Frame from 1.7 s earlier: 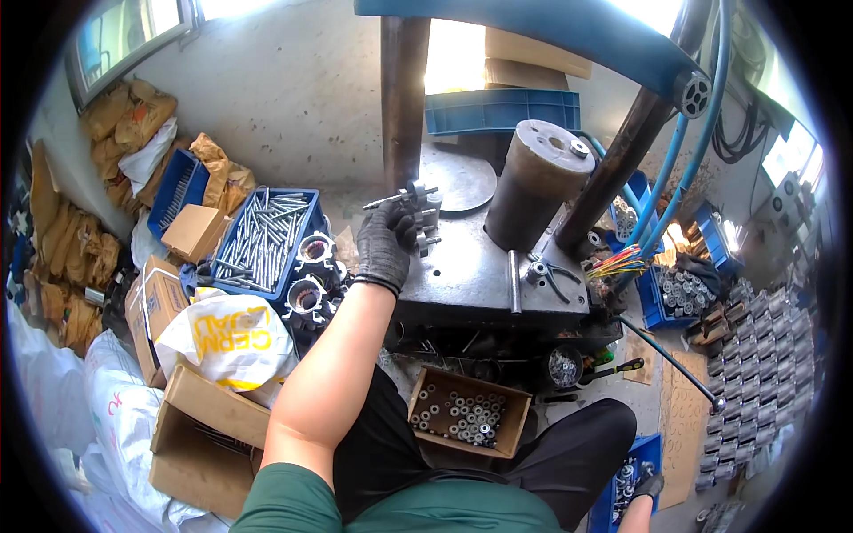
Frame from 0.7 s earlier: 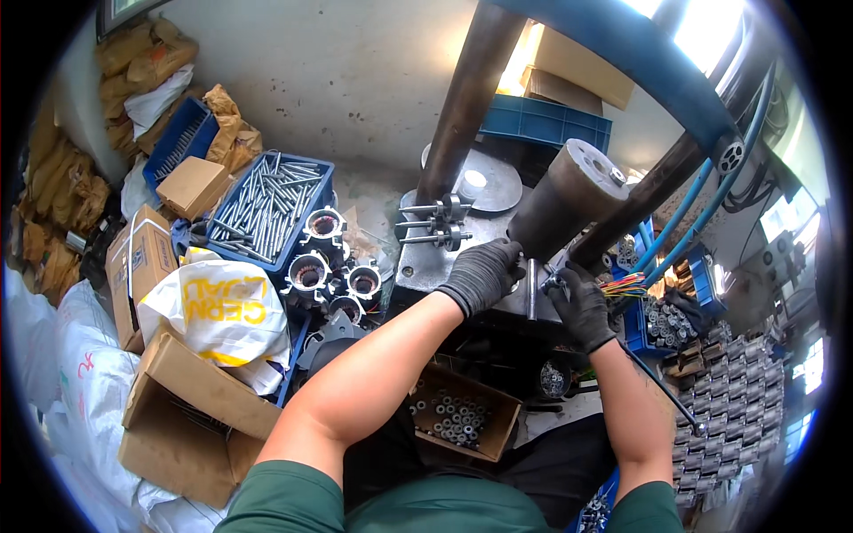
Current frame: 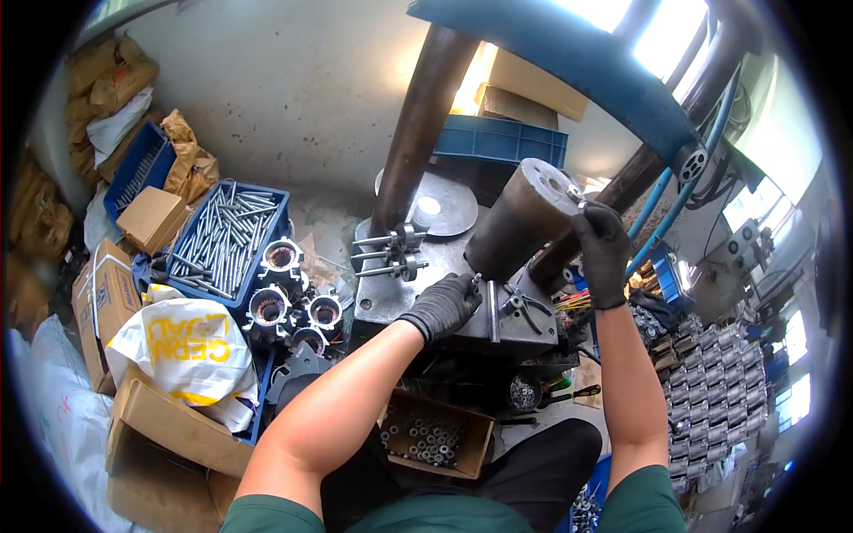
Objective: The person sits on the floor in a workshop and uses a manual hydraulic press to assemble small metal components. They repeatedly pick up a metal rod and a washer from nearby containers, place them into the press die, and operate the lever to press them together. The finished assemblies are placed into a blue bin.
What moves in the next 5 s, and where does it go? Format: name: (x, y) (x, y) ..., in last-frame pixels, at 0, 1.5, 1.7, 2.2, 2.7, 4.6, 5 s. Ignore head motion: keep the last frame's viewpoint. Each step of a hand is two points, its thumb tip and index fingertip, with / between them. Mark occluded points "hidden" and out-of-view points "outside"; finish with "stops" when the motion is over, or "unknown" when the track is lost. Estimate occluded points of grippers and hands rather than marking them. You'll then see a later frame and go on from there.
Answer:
metal shaft with rotor disc: (473, 284) (575, 197) (574, 158) (573, 157) (564, 159) (576, 162) (572, 164)
blue press lever with ball knob: (589, 356) (589, 356) (589, 356) (589, 356) (589, 356) (601, 400) (601, 400)
left hand: (479, 296)/(468, 289) (579, 224)/(571, 184) (580, 174)/(581, 145) (583, 169)/(577, 142) (567, 173)/(567, 146) (592, 178)/(579, 154) (585, 178)/(573, 155)
right hand: (574, 220)/(581, 214) (473, 392)/(469, 380) (472, 390)/(467, 375) (478, 403)/(473, 388) (571, 410)/(575, 383) (627, 453)/(622, 448) (625, 456)/(621, 450)

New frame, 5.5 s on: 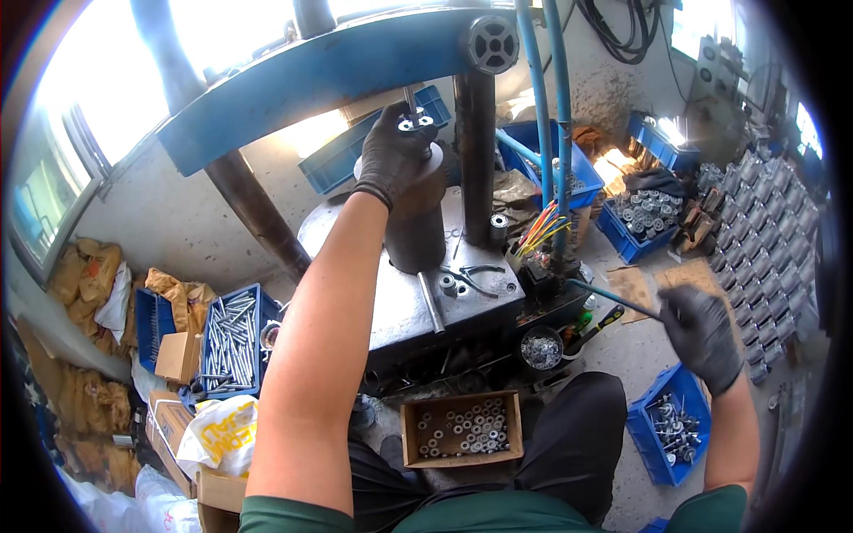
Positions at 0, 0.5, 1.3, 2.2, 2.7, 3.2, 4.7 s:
metal shaft with rotor disc: (414, 124) (417, 124) (507, 434) (662, 401) hidden hidden hidden
metal shaft with rotor disc: hidden hidden (354, 319) (299, 307) (318, 302) (323, 295) (374, 304)
blue press lever with ball knob: (625, 302) (618, 244) (645, 315) stops
left hand: (434, 130)/(412, 114) (429, 140)/(412, 108) (488, 433)/(503, 415) (286, 305)/(291, 308) (311, 290)/(309, 302) (348, 310)/(341, 300) (397, 303)/(394, 297)
right hand: (668, 313)/(664, 299) (631, 147)/(640, 143) (513, 445)/(520, 421) (648, 388)/(648, 385) (527, 341)/(523, 328) (462, 291)/(458, 276) (438, 148)/(439, 137)

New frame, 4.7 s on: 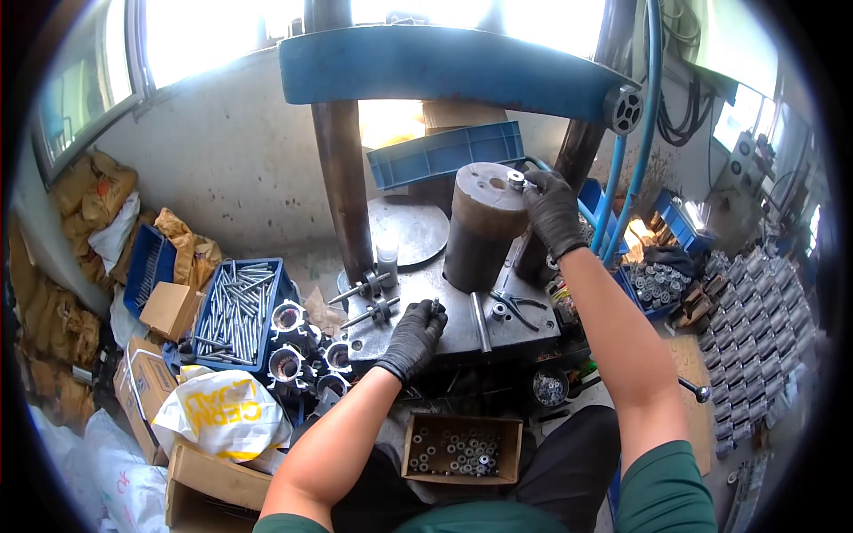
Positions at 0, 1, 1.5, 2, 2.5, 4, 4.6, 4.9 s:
metal shaft with rotor disc: (435, 312) (424, 319) (517, 170) (510, 154) (519, 153) stops
blue press lever with ball knob: (684, 382) (684, 382) (684, 382) (684, 382) (684, 382) (638, 377) stops
left hand: (445, 316)/(438, 309) (430, 336)/(424, 303) (518, 185)/(507, 154) (512, 146)/(505, 145) (521, 163)/(517, 132) (530, 160)/(519, 142) stops
right hand: (526, 184)/(527, 174) (536, 312)/(535, 300) (505, 371)/(496, 366) (499, 389)/(491, 380) (533, 400)/(527, 386) (648, 438)/(649, 435) (652, 430)/(647, 424) (652, 428)/(648, 423)

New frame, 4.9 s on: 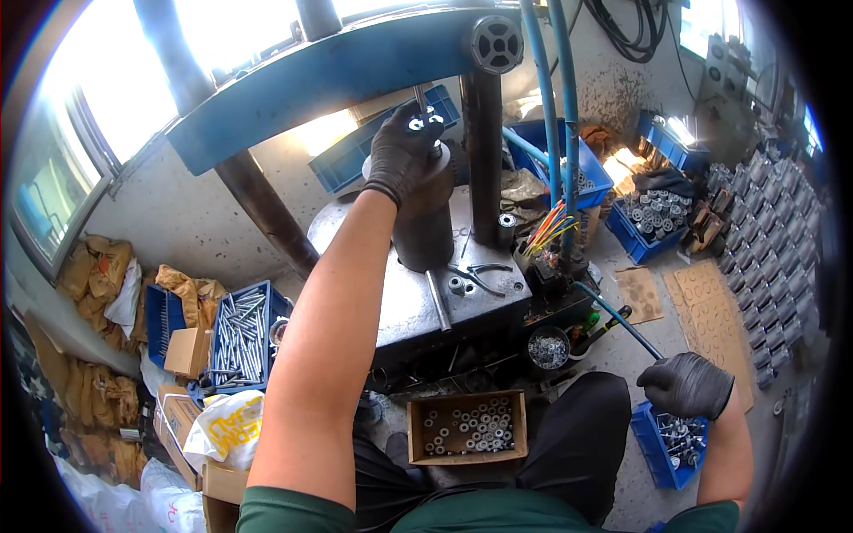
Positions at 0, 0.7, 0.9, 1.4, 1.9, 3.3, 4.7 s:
metal shaft with rotor disc: (425, 121) (428, 123) (426, 122) (416, 126) (522, 376) (597, 435) (427, 360)
blue press lever with ball knob: (626, 324) (625, 318) (634, 290) (623, 242) hidden (636, 308) (636, 308)
left hand: (438, 126)/(424, 110) (444, 131)/(428, 111) (447, 134)/(434, 113) (429, 142)/(420, 117) (518, 395)/(532, 343) (387, 404)/(389, 364) (420, 336)/(433, 338)
right hand: (651, 390)/(647, 382) (660, 361)/(657, 351) (683, 270)/(685, 260) (637, 153)/(641, 155) (620, 370)/(638, 342) (578, 455)/(590, 421) (583, 336)/(577, 326)

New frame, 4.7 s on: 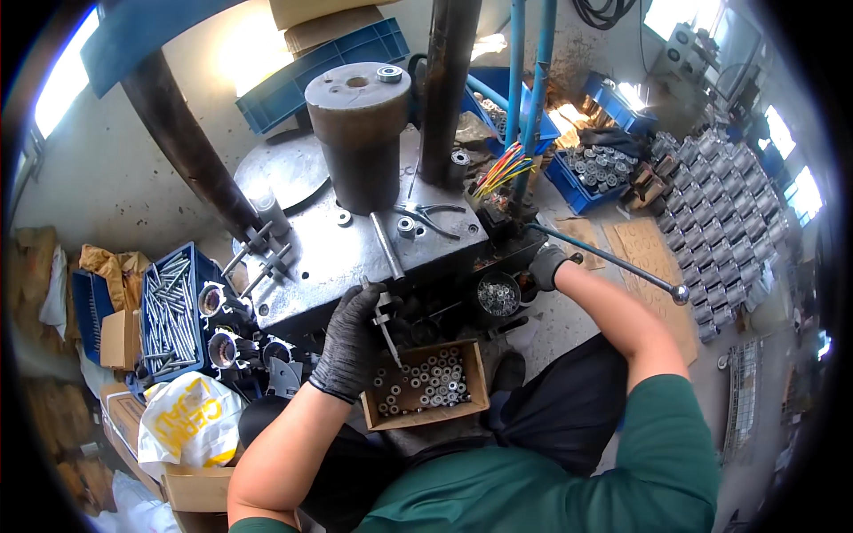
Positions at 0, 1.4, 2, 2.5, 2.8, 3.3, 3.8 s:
metal shaft with rotor disc: (382, 316) (363, 314) (351, 313) stops
long flat metal file: hidden (371, 275) (340, 271) (338, 282) (339, 274) (341, 281) (342, 282)
left hand: (373, 289)/(385, 290) (370, 298)/(369, 298) (362, 303)/(364, 307) (356, 300)/(364, 305) (348, 299)/(365, 307) (338, 299)/(362, 307) (342, 301)/(362, 310)
right hand: (531, 283)/(524, 273) (437, 305)/(435, 305) (402, 302)/(404, 293) (399, 301)/(404, 295) (396, 299)/(403, 296) (396, 306)/(403, 303) (397, 307)/(398, 299)

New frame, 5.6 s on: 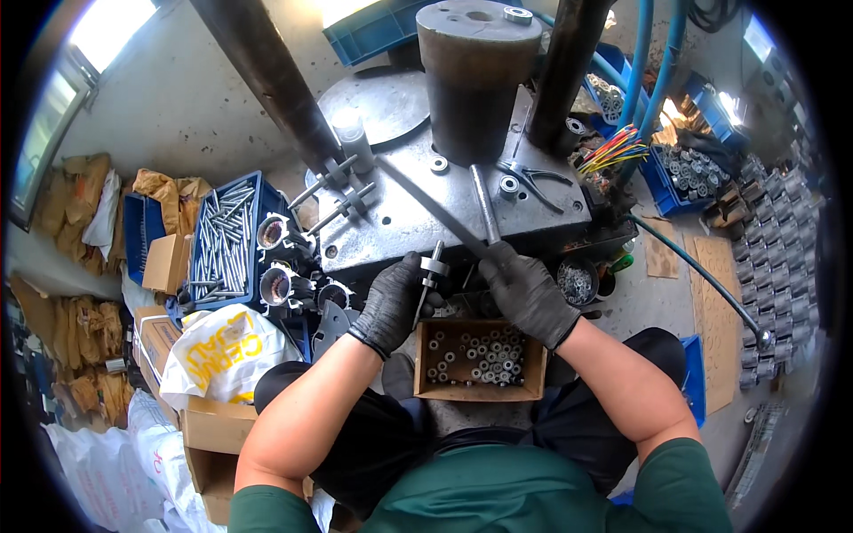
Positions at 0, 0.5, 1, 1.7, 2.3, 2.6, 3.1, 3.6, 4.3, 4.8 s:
metal shaft with rotor disc: (433, 266) (432, 271) (431, 265) (428, 267) (426, 241) (433, 231) (424, 212) (400, 192) (434, 200) (432, 196)
long flat metal file: (440, 215) (434, 233) (438, 216) (447, 243) (666, 302) (631, 288) hidden hidden (622, 303) (622, 303)
small metal bushing ring: (439, 165) (439, 165) (439, 165) (439, 165) (439, 165) (439, 165) (439, 165) (442, 177) (519, 17) (526, 20)
left hand: (414, 251)/(437, 267) (414, 250)/(439, 265) (409, 252)/(433, 266) (404, 252)/(431, 266) (427, 244)/(418, 207) (431, 233)/(441, 210) (423, 200)/(422, 193) (430, 208)/(410, 187) (441, 210)/(427, 176) (443, 215)/(425, 177)
right hand: (478, 271)/(485, 268) (479, 275)/(484, 271) (482, 264)/(487, 260) (492, 283)/(498, 277) (675, 310)/(675, 311) (643, 291)/(639, 288) (512, 226)/(504, 209) (442, 197)/(451, 185) (523, 18)/(532, 11) (527, 22)/(529, 13)

